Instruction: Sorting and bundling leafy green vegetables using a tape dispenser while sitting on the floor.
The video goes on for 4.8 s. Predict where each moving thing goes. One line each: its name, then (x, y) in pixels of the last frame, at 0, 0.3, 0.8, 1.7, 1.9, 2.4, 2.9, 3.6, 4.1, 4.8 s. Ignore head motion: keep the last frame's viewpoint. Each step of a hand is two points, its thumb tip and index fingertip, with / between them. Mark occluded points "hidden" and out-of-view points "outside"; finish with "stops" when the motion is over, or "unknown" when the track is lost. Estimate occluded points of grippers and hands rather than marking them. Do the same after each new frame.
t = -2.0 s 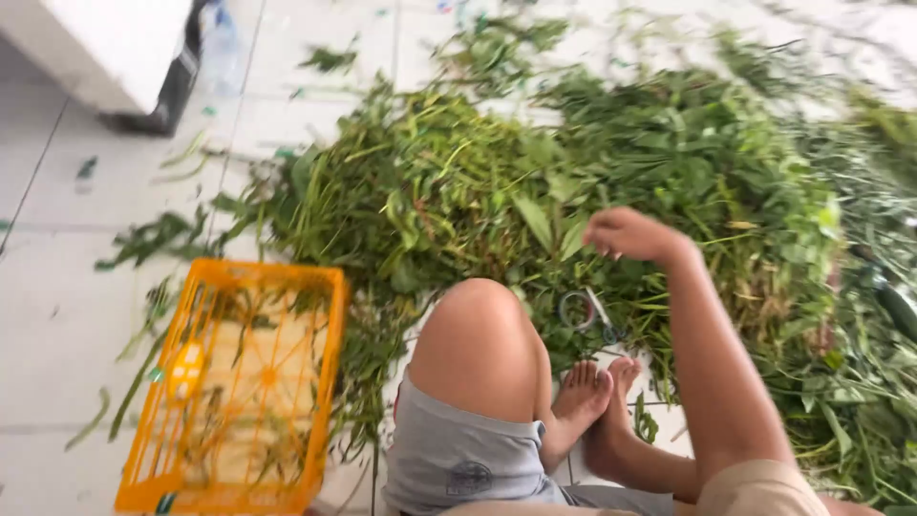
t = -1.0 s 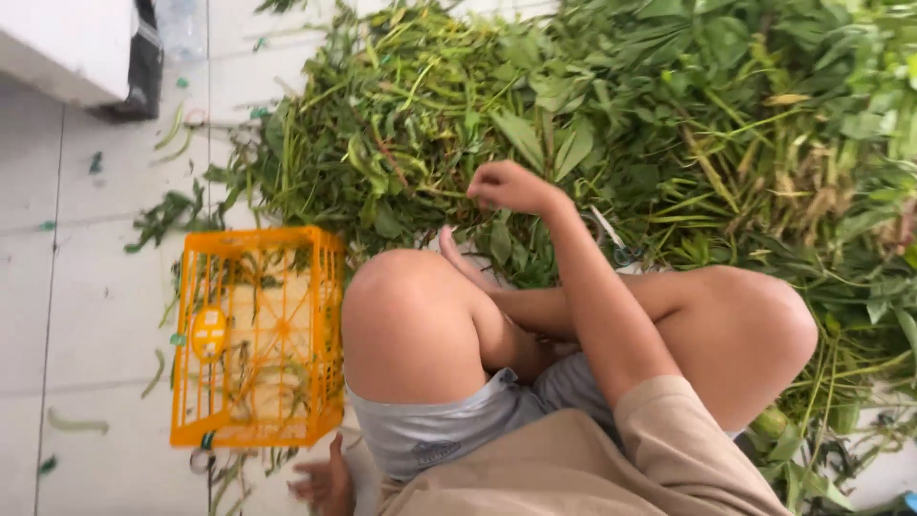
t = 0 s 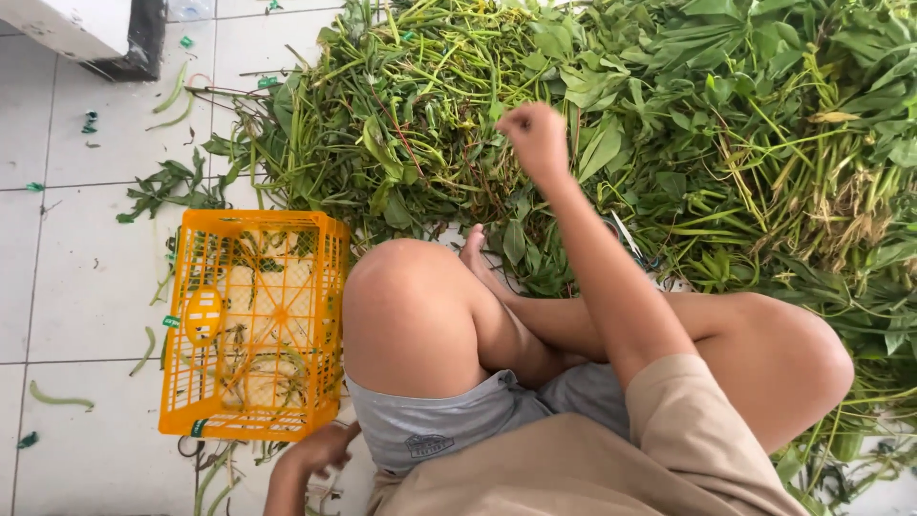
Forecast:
dark green tape roll: (619, 245) (619, 245) (619, 245) (595, 223) (594, 235) (574, 239) (594, 236) (591, 245) stops
bunch of green vegetable stems: hidden hidden hidden hidden hidden hidden hidden hidden (796, 206) (586, 224)
left hand: (360, 421)/(350, 452) (354, 295)/(330, 282) (585, 275)/(586, 249) (584, 288)/(569, 275) (587, 226)/(582, 240) (578, 230)/(574, 216) (598, 239)/(591, 239) (624, 268)/(633, 260) (628, 267)/(635, 266) (581, 234)/(587, 253)
right hand: (501, 126)/(501, 126) (529, 139)/(533, 136) (632, 223)/(651, 211) (581, 245)/(593, 235) (599, 237)/(601, 237) (579, 230)/(582, 228) (596, 238)/(593, 239) (876, 177)/(888, 198) (747, 240)/(737, 252) (804, 204)/(806, 198)

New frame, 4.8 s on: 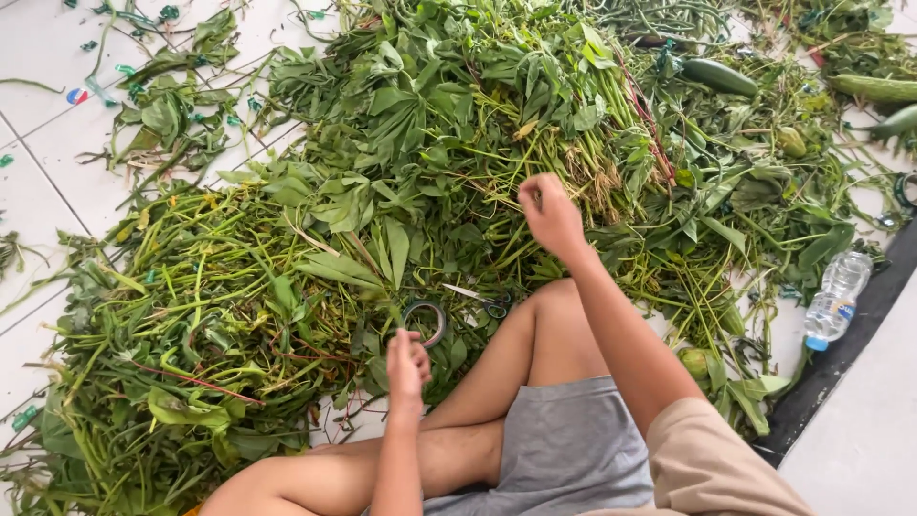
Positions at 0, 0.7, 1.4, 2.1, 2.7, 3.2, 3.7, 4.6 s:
bunch of green vegetable stems: (397, 315) (387, 307) (392, 308) (382, 304) (391, 300) (400, 292) (375, 300) (406, 307)
left hand: (398, 328)/(417, 335) (402, 329)/(415, 316) (412, 331)/(429, 326) (397, 328)/(414, 320) (402, 327)/(419, 323) (412, 325)/(430, 324) (392, 322)/(406, 315) (410, 329)/(428, 335)
right hand: (523, 196)/(521, 190) (458, 269)/(460, 263) (423, 341)/(419, 335) (502, 183)/(506, 175) (531, 180)/(546, 178) (525, 162)/(530, 163) (412, 325)/(404, 306) (437, 264)/(434, 259)

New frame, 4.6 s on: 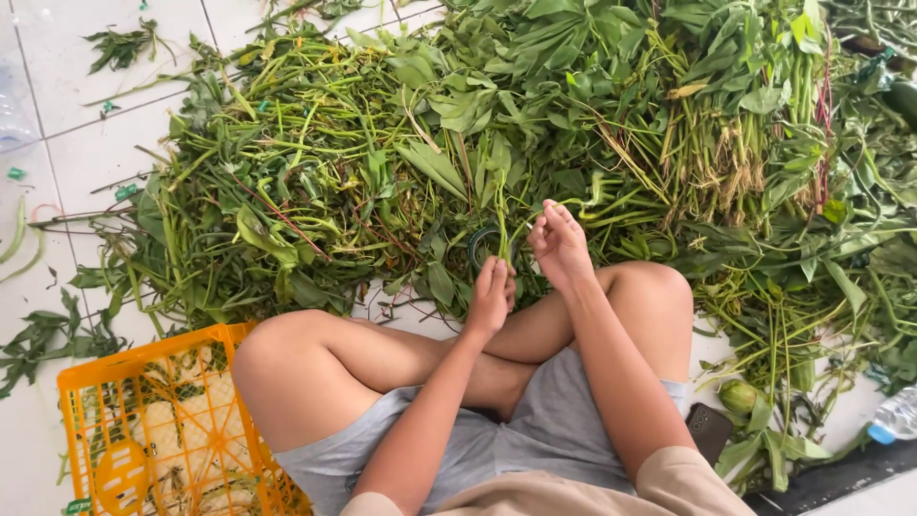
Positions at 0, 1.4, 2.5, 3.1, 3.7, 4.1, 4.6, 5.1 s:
bunch of green vegetable stems: (503, 241) (350, 200) (382, 189) (424, 209) (427, 206) (416, 204) (449, 217) (442, 212)
left hand: (499, 263)/(513, 276) (364, 217)/(378, 216) (393, 206)/(411, 212) (440, 215)/(447, 239) (437, 223)/(438, 227) (422, 225)/(438, 246) (453, 236)/(470, 257) (445, 234)/(459, 244)
right hand: (551, 210)/(550, 204) (399, 162)/(391, 148) (441, 155)/(446, 137) (453, 227)/(446, 230) (463, 265)/(443, 264) (447, 282)/(449, 276) (471, 279)/(467, 281) (467, 275)/(469, 279)

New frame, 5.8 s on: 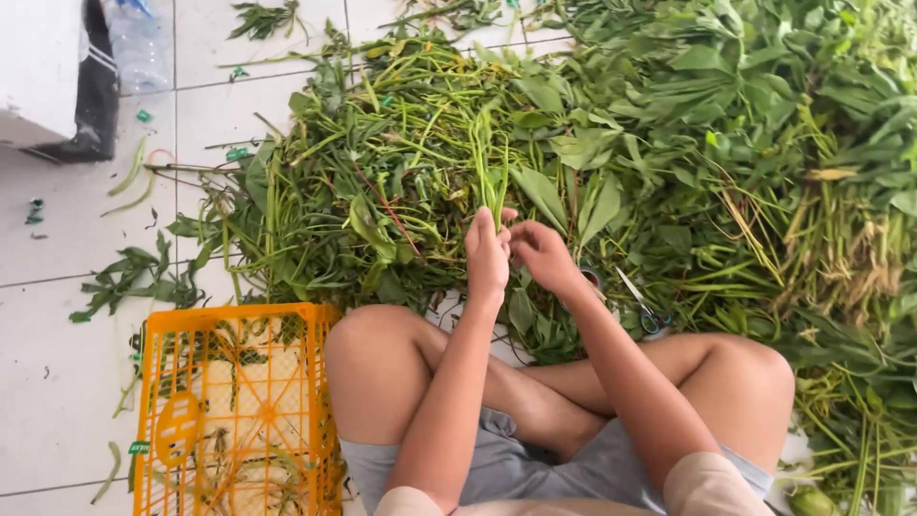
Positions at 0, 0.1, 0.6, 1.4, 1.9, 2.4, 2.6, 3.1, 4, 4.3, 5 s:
bunch of green vegetable stems: (489, 186) (476, 174) (455, 178) (492, 187) (577, 233) (562, 222) (494, 185) (424, 184) (429, 189) (442, 185) (527, 192)
left hand: (482, 208)/(513, 216) (471, 197)/(501, 199) (462, 205)/(486, 208) (488, 207)/(510, 217) (580, 253)/(582, 273) (562, 243)/(566, 259) (505, 207)/(519, 204) (422, 209)/(453, 201) (432, 211)/(457, 218) (450, 208)/(474, 215) (536, 216)/(545, 232)
right hand: (512, 244)/(503, 240) (503, 221)/(494, 217) (455, 177)/(456, 172) (609, 229)/(605, 224) (593, 258)/(594, 253) (599, 243)/(625, 211) (568, 266)/(568, 243) (506, 216)/(507, 210) (525, 134)/(530, 137) (617, 86)/(623, 70) (631, 200)/(633, 192)

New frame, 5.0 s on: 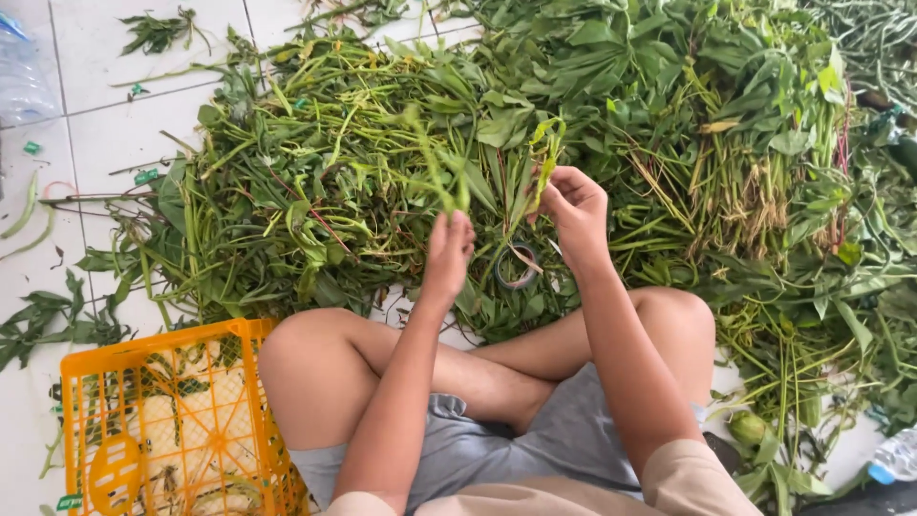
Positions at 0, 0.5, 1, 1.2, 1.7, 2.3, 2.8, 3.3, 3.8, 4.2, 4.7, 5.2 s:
bunch of green vegetable stems: (446, 188) (494, 215) (428, 166) (322, 143) (350, 179) (359, 182) (364, 179) (391, 186) (408, 194) (438, 211) (457, 221) (461, 223)
left hand: (458, 209)/(470, 223) (501, 236)/(501, 258) (433, 182)/(436, 193) (335, 160)/(352, 154) (366, 193)/(383, 195) (372, 197)/(390, 198) (377, 197)/(400, 198) (409, 204)/(427, 212) (422, 212)/(439, 218) (448, 231)/(464, 241) (472, 242)/(467, 247) (477, 244)/(479, 252)
right hand: (540, 182)/(542, 174) (530, 186)/(534, 181) (508, 189)/(498, 187) (479, 184)/(471, 184) (427, 138)/(439, 143) (437, 143)/(433, 137) (418, 150)/(423, 145) (477, 83)/(482, 77) (531, 85)/(520, 73) (493, 247)/(493, 236) (478, 251)/(484, 243) (490, 245)/(489, 240)

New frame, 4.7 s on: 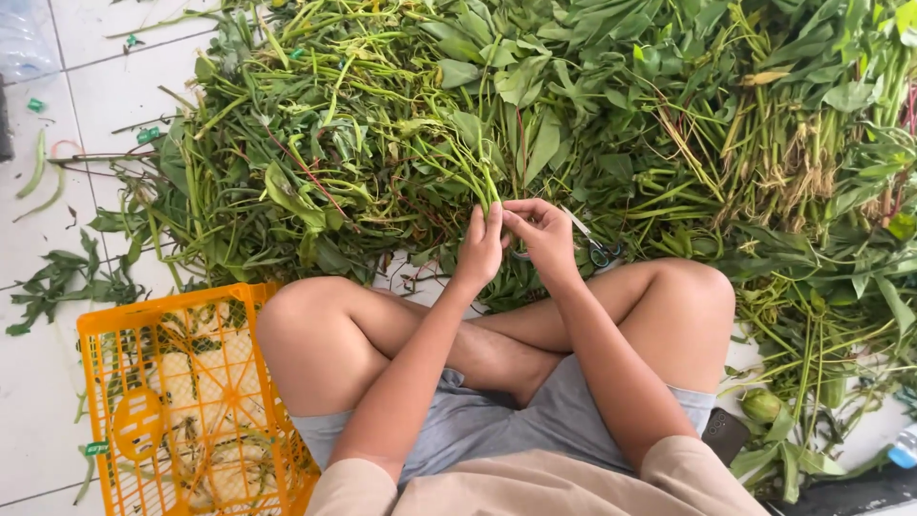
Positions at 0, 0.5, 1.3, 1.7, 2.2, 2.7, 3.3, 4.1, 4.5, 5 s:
bunch of green vegetable stems: (480, 182) (484, 183) (464, 174) (439, 166) (470, 167) (522, 187) (544, 210) (411, 150) (351, 91) (304, 93)
left hand: (496, 206)/(490, 209) (501, 208)/(504, 217) (484, 198)/(467, 193) (456, 188)/(463, 185) (484, 189)/(480, 179) (526, 213)/(537, 228) (553, 242)/(549, 253) (423, 171)/(437, 182) (363, 125)/(398, 120) (326, 132)/(354, 105)
right hand: (503, 217)/(508, 207) (516, 209)/(515, 202) (544, 211)/(533, 176) (547, 216)/(527, 188) (555, 203)/(538, 181) (563, 203)/(562, 162) (601, 177)/(601, 154) (483, 248)/(477, 253) (428, 143)/(412, 129) (400, 95)/(404, 105)

